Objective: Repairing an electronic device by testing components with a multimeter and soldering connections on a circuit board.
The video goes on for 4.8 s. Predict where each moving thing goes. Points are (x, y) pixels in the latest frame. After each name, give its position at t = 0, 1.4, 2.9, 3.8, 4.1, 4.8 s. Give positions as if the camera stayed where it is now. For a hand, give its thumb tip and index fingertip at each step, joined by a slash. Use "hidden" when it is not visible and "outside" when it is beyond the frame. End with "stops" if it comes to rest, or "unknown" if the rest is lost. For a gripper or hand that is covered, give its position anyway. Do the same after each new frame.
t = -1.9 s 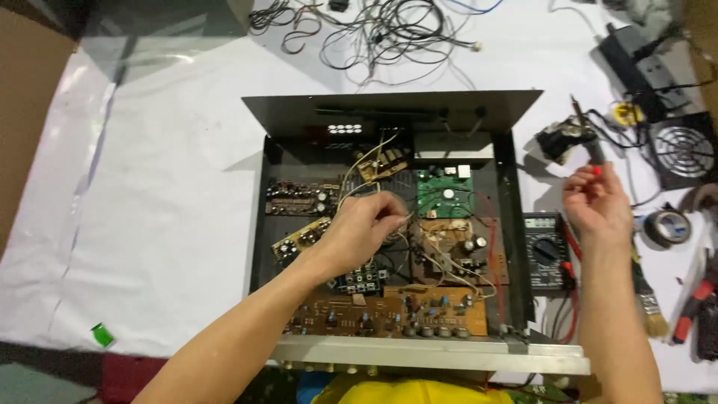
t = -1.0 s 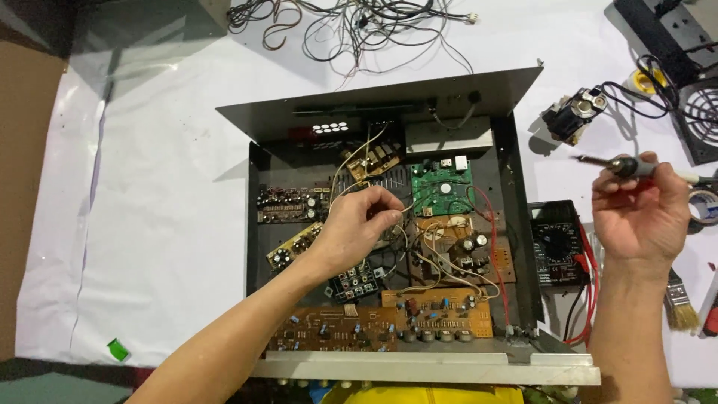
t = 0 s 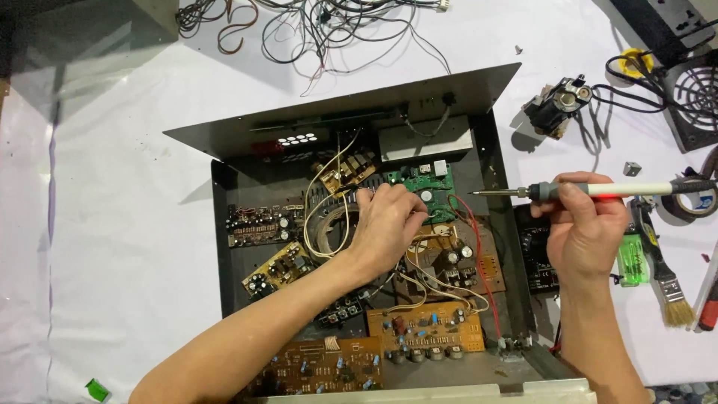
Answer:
soldering iron: (578, 191) (591, 198) (592, 197) (588, 199) (588, 198) (577, 219)
white wire: (313, 247) (311, 246) (307, 237) (307, 230) stops
left hand: (425, 216)/(421, 216) (426, 213)/(421, 215) (395, 235)/(396, 236) (400, 245)/(404, 232) stops
right hand: (564, 186)/(565, 183) (573, 190)/(572, 190) (577, 188)/(574, 190) (578, 190)/(574, 191) (580, 190)/(576, 190) (556, 222)/(558, 213)

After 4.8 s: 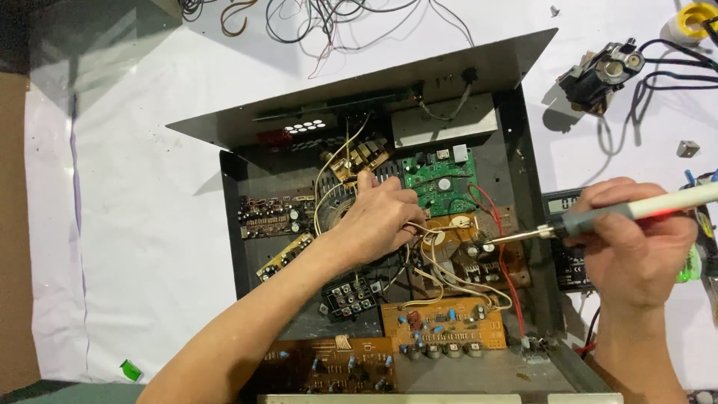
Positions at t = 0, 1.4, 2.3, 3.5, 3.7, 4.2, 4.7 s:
soldering iron: (623, 212) (632, 205) (629, 186) (615, 186) (613, 187) (600, 184) (593, 181)
left hand: (416, 236)/(420, 225) (423, 253)/(418, 246) (422, 194)/(428, 198) (447, 198)/(446, 205) (446, 200)/(449, 203) (448, 197)/(450, 200) (450, 201)/(454, 196)
right hand: (596, 215)/(599, 206) (624, 199)/(621, 192) (627, 176)/(628, 173) (603, 177)/(605, 176) (597, 179)/(596, 180) (581, 181)/(581, 175) (571, 181)/(575, 170)

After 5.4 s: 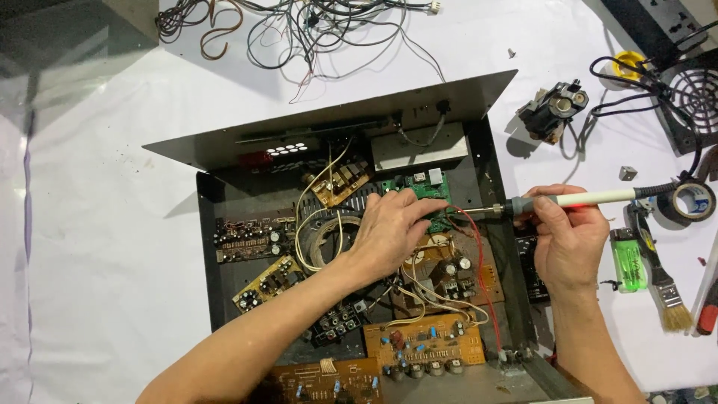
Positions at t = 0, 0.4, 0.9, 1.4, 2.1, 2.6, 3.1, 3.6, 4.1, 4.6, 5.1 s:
left hand: (427, 221)/(443, 201) (426, 222)/(439, 210) (423, 223)/(440, 218) (433, 233)/(443, 229) (425, 224)/(438, 216) (427, 228)/(432, 221) stops
right hand: (539, 199)/(542, 192) (535, 201)/(538, 192) (535, 200)/(538, 192) (537, 200)/(539, 191) (535, 203)/(537, 196) (534, 204)/(536, 195) (529, 203)/(529, 197) stops

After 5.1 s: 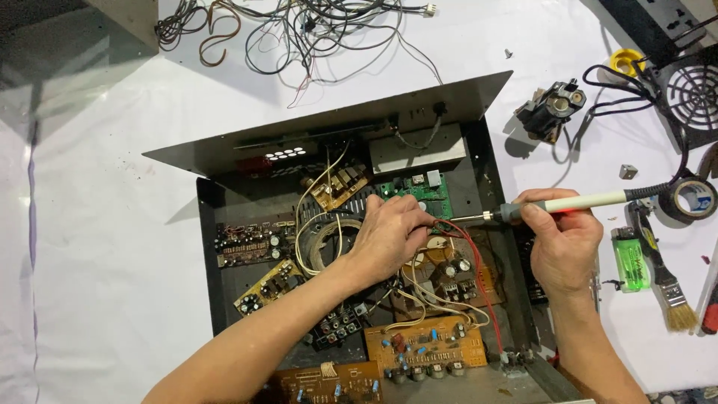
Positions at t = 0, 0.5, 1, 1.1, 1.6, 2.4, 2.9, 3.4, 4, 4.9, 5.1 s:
soldering iron: (546, 205) (548, 206) (552, 204) (552, 204) (559, 204) (574, 206) (595, 208) (593, 209) (585, 209) (578, 208) (590, 210)
left hand: (427, 228)/(433, 223) (428, 228)/(432, 223) (430, 231)/(432, 221) (427, 227)/(432, 220) (429, 231)/(429, 216) (447, 233)/(441, 210) (443, 237)/(446, 217) (448, 236)/(442, 228) (445, 225)/(442, 223) (445, 232)/(443, 226) (439, 224)/(436, 234)
right hand: (524, 206)/(527, 202) (527, 206)/(529, 202) (531, 203)/(533, 197) (531, 205)/(534, 200) (539, 201)/(542, 197) (557, 203)/(562, 198) (575, 205)/(570, 204) (573, 206)/(568, 205) (566, 206)/(563, 205) (558, 205)/(556, 204) (571, 208)/(567, 207)

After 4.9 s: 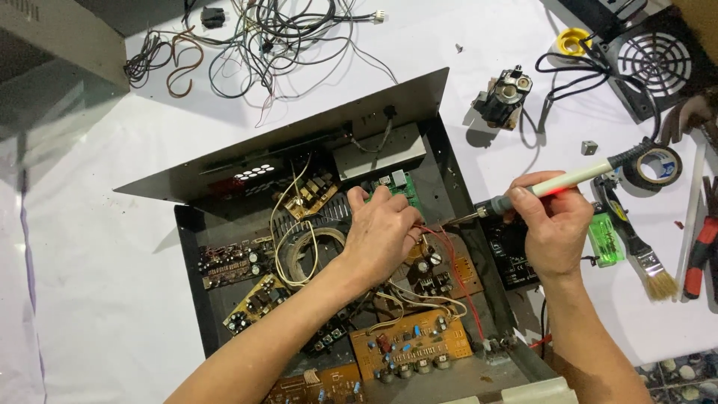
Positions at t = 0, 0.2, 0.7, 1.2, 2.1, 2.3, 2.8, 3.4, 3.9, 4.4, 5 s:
soldering iron: (534, 191) (546, 191) (535, 192) (536, 191) (536, 191) (535, 190) (537, 194) (567, 189) (551, 193) (542, 194) (534, 194)
left hand: (416, 229)/(413, 224) (409, 222)/(407, 232) (409, 224)/(405, 232) (407, 225)/(403, 234) (406, 224)/(404, 235) (405, 225)/(402, 239) (407, 227)/(400, 240) (413, 222)/(412, 195) (405, 241)/(417, 207) (416, 227)/(405, 227) (409, 225)/(401, 233)
right hand: (515, 190)/(514, 189) (528, 191)/(525, 191) (517, 192)/(515, 193) (517, 191)/(516, 192) (515, 189)/(515, 190) (515, 190)/(514, 191) (519, 193)/(516, 194) (547, 184)/(543, 187) (530, 190)/(528, 191) (523, 193)/(522, 192) (514, 193)/(515, 193)

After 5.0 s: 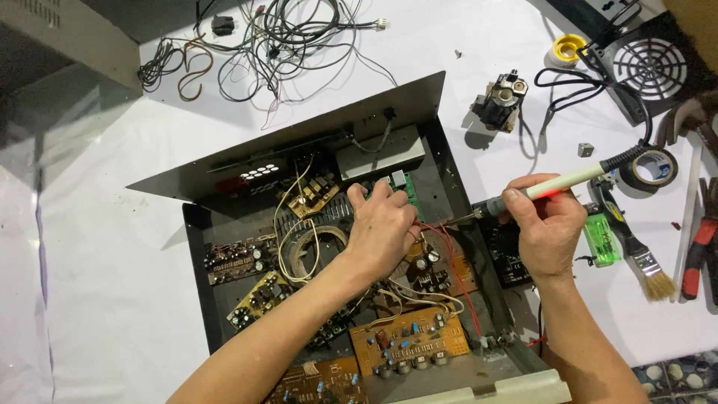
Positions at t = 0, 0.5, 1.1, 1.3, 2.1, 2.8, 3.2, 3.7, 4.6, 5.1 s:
soldering iron: (528, 193) (529, 191) (534, 191) (531, 191) (531, 192) (530, 193) (533, 194) (554, 192) (558, 192) (560, 193)
red wire: (452, 267) (452, 267) (452, 267) (452, 267) (452, 267) (452, 267) (452, 267) (452, 267) (457, 279) (468, 306)
left hand: (408, 224)/(400, 231) (409, 224)/(398, 235) (405, 226)/(397, 235) (403, 226)/(396, 235) (406, 226)/(398, 235) (413, 232)/(398, 235) (409, 231)/(398, 235) (412, 233)/(398, 232) (435, 232)/(429, 241) (434, 242)/(438, 251)
right hand: (509, 191)/(510, 192) (510, 190)/(510, 191) (514, 188)/(515, 190) (514, 189)/(512, 192) (512, 190)/(513, 192) (511, 190)/(512, 192) (512, 191)/(516, 191) (535, 187)/(534, 188) (539, 187)/(539, 186) (541, 186)/(539, 188)

